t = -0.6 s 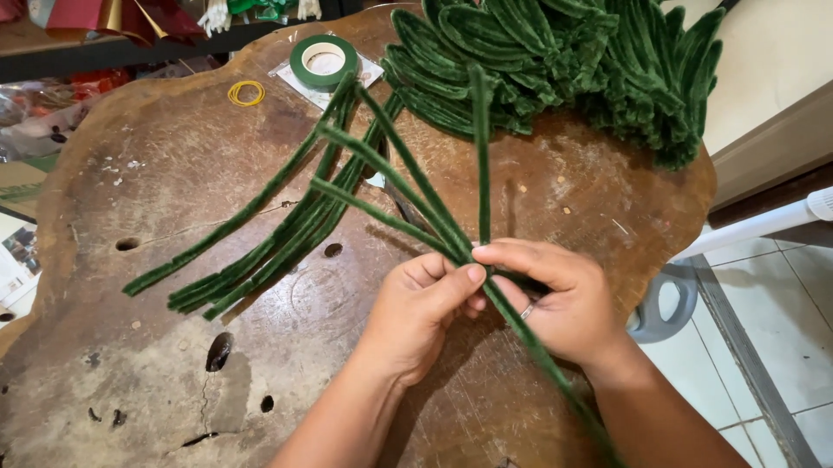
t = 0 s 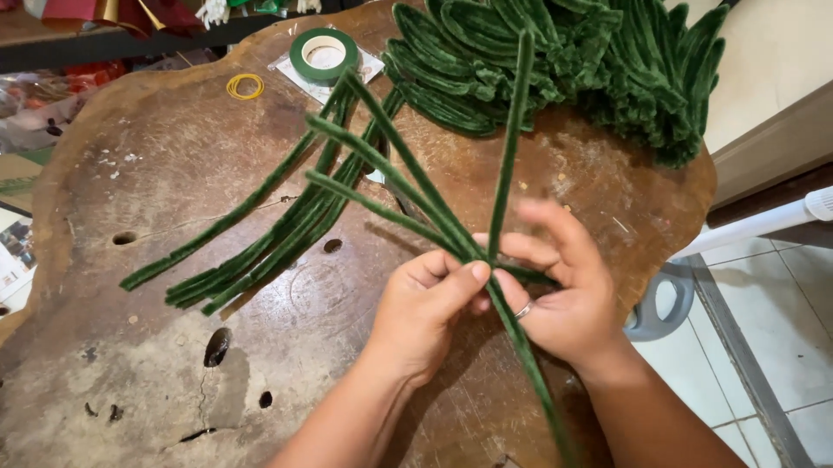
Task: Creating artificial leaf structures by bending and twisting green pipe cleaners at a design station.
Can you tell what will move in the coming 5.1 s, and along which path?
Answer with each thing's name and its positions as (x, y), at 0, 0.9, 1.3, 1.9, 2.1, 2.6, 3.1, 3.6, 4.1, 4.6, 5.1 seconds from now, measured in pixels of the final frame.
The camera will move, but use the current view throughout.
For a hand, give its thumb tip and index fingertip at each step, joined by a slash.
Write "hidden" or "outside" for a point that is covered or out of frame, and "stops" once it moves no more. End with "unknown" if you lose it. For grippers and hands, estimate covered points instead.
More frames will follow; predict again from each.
bunch of green pipe cleaners: (474, 255) (468, 255) (465, 252) (466, 242) (462, 246) (468, 250) (457, 250) (425, 254) (424, 256) (425, 242) (453, 256)
left hand: (485, 269)/(479, 283) (485, 274)/(485, 301) (480, 259)/(470, 280) (463, 241)/(465, 269) (458, 241)/(458, 256) (468, 250)/(468, 255) (472, 250)/(459, 243) (439, 260)/(439, 251) (445, 264)/(446, 255) (439, 246)/(442, 241) (465, 257)/(461, 246)
right hand: (494, 272)/(525, 200) (488, 279)/(490, 255) (494, 261)/(483, 240) (485, 249)/(487, 247) (477, 255)/(479, 249) (485, 260)/(487, 261) (480, 262)/(475, 255) (510, 322)/(482, 274) (501, 309)/(473, 264) (465, 299)/(456, 264) (496, 257)/(487, 286)

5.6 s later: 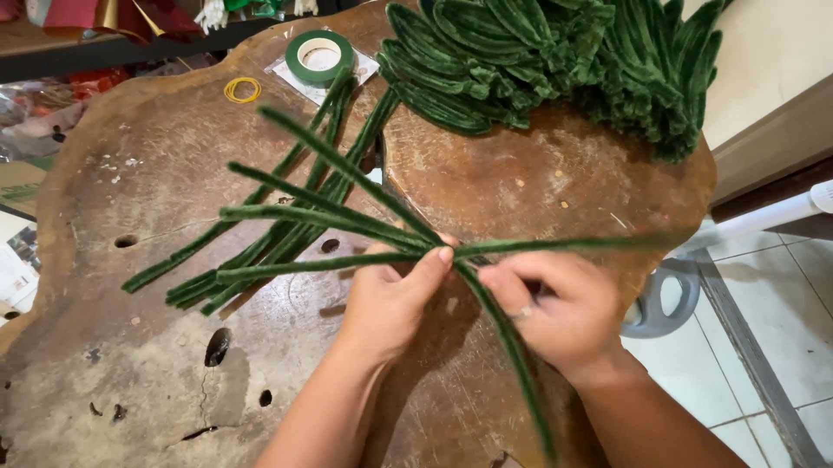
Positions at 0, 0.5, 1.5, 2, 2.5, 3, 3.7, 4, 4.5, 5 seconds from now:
bunch of green pipe cleaners: (440, 247) (437, 248) (465, 256) (452, 247) (460, 259) (458, 238) (468, 250) (478, 271) (521, 228) (506, 247)
left hand: (447, 248)/(452, 240) (458, 250)/(454, 250) (472, 244)/(463, 239) (449, 245)/(447, 242) (471, 264)/(458, 245) (454, 238)/(453, 246) (469, 252)/(463, 273) (498, 287)/(497, 291) (479, 265)/(489, 237) (484, 270)/(492, 255)
right hand: (480, 268)/(490, 271) (470, 268)/(462, 263) (484, 261)/(487, 274) (472, 251)/(469, 248) (473, 270)/(484, 272) (468, 253)/(469, 248) (488, 253)/(494, 244) (486, 270)/(495, 259) (528, 220)/(526, 226) (505, 247)/(513, 265)

